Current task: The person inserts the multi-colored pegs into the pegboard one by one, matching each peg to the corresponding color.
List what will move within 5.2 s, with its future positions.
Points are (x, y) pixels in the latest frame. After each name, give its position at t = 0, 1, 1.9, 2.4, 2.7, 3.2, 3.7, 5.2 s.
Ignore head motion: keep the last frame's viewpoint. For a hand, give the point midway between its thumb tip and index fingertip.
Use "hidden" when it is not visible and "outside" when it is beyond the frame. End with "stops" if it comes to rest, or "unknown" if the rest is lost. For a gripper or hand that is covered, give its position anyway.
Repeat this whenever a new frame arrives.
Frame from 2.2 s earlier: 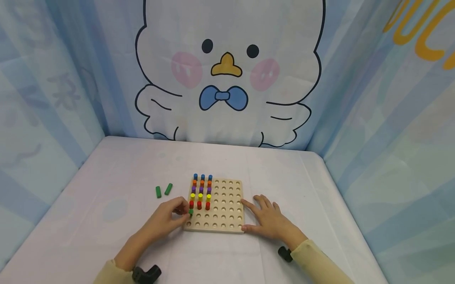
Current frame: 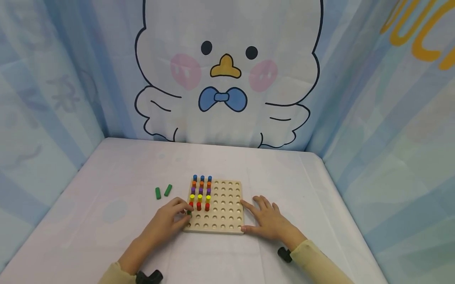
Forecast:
green wooden peg: (158, 193) (157, 191) (158, 192) (170, 192) (186, 202) (196, 210) (196, 213) (198, 214)
left hand: (194, 213) (163, 188) (163, 190) (176, 193) (191, 202) (200, 210) (202, 214) (204, 214)

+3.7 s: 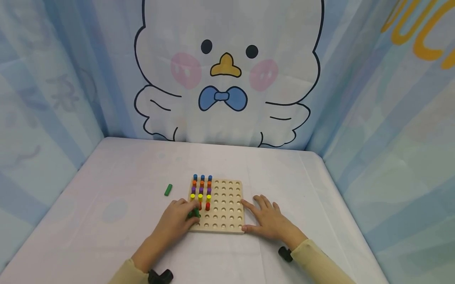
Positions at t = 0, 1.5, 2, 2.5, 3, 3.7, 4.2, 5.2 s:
green wooden peg: (168, 190) (168, 190) (168, 190) (168, 190) (172, 190) (194, 197) (206, 210) (207, 213)
left hand: (202, 214) (204, 214) (202, 212) (178, 187) (177, 187) (201, 197) (211, 210) (211, 213)

